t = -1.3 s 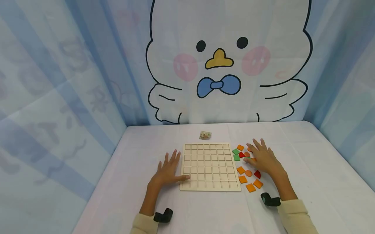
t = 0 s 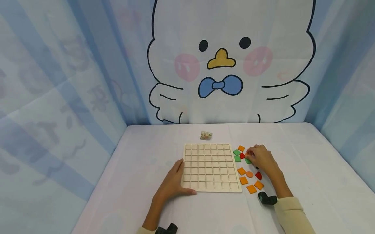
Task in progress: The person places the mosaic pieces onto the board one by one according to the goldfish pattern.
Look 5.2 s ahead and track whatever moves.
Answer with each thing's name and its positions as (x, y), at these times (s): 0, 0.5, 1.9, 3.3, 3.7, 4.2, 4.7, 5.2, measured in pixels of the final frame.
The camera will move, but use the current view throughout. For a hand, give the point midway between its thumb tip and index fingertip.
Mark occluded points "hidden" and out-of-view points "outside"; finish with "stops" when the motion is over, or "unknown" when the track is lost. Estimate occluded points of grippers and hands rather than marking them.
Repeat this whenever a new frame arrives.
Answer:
orange round mosaic piece: (247, 156) (247, 156) (245, 153) (207, 156) (197, 158) (191, 157) stops
right hand: (247, 155) (247, 155) (244, 154) (207, 156) (197, 158) (191, 156) stops

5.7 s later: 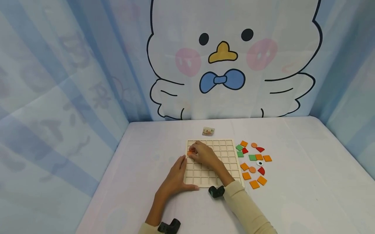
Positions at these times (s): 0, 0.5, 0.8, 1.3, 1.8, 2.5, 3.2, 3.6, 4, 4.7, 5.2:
right hand: (191, 153) (191, 152) (193, 151) (202, 149) (213, 147) (243, 143) (254, 145) (254, 146) (254, 146) (254, 146) (247, 146)

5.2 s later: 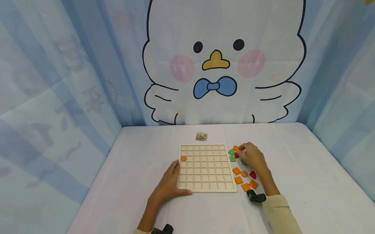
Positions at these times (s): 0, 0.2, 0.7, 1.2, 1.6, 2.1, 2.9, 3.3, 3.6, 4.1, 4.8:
orange round mosaic piece: (239, 150) (236, 151) (225, 155) (212, 158) (200, 162) (187, 167) (182, 170) stops
right hand: (239, 150) (235, 151) (225, 154) (212, 158) (200, 161) (188, 166) (183, 170) (183, 170) (184, 170) (185, 169) (197, 164)

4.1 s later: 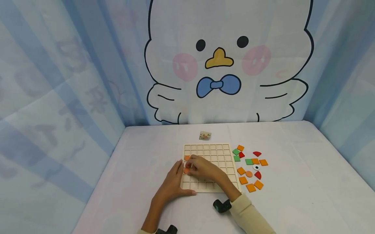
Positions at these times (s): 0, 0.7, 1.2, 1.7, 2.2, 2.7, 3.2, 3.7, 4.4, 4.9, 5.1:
right hand: (188, 170) (201, 164) (222, 157) (239, 155) (244, 156) stops

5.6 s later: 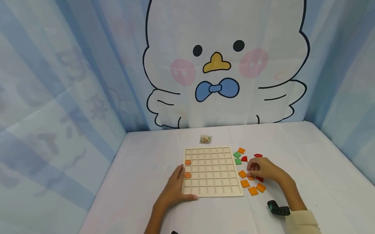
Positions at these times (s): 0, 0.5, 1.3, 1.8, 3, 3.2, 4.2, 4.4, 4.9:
orange round mosaic piece: (251, 177) (251, 177) (241, 171) (221, 174) (196, 181) stops
right hand: (247, 172) (249, 176) (240, 170) (221, 174) (195, 180) stops

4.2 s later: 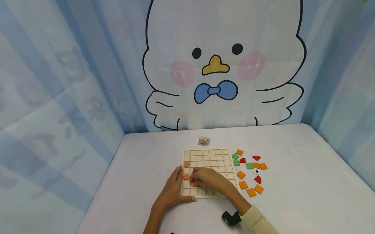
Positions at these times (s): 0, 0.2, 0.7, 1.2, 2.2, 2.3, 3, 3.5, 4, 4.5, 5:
red quarter-circle mosaic piece: (243, 161) (243, 161) (243, 161) (243, 161) hidden hidden (242, 161) (242, 160) (239, 158) (227, 159) (211, 160)
right hand: (192, 182) (192, 182) (192, 184) (197, 179) (230, 163) (234, 162) (242, 162) (241, 161) (239, 159) (226, 159) (211, 161)

